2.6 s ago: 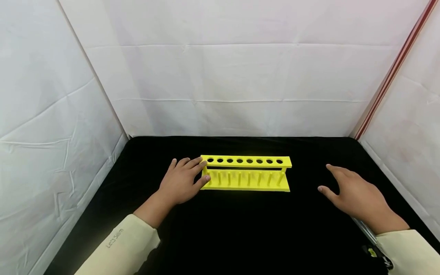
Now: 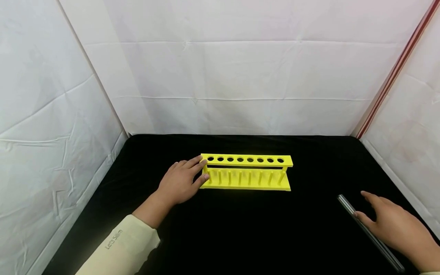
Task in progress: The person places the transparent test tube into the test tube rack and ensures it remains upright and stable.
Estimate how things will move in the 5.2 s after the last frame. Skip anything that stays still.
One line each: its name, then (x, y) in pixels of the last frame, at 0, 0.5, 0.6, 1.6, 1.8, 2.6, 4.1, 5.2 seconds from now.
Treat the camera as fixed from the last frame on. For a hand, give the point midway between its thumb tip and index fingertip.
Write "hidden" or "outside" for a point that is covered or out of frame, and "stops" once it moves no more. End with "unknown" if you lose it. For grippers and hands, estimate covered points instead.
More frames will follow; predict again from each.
transparent test tube: (370, 233) (370, 233) (370, 233) (370, 233) (370, 233) (370, 232) (369, 203) (361, 187)
right hand: (347, 202) (348, 207) (349, 207) (353, 220) (354, 222) (355, 227) (360, 208) (347, 190)

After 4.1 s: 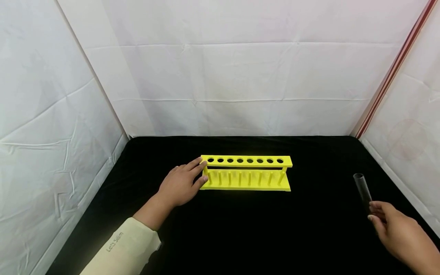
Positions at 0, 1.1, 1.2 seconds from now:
transparent test tube: (368, 202) (360, 186) (360, 185)
right hand: (360, 207) (346, 190) (345, 189)

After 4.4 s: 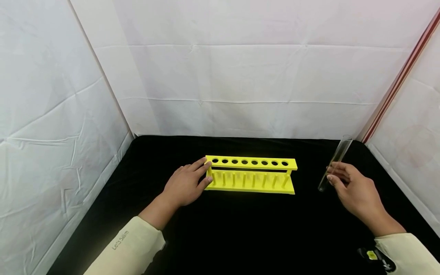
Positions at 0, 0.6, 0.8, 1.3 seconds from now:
transparent test tube: (335, 163) (332, 161) (331, 160) (328, 157)
right hand: (320, 169) (317, 166) (316, 166) (313, 163)

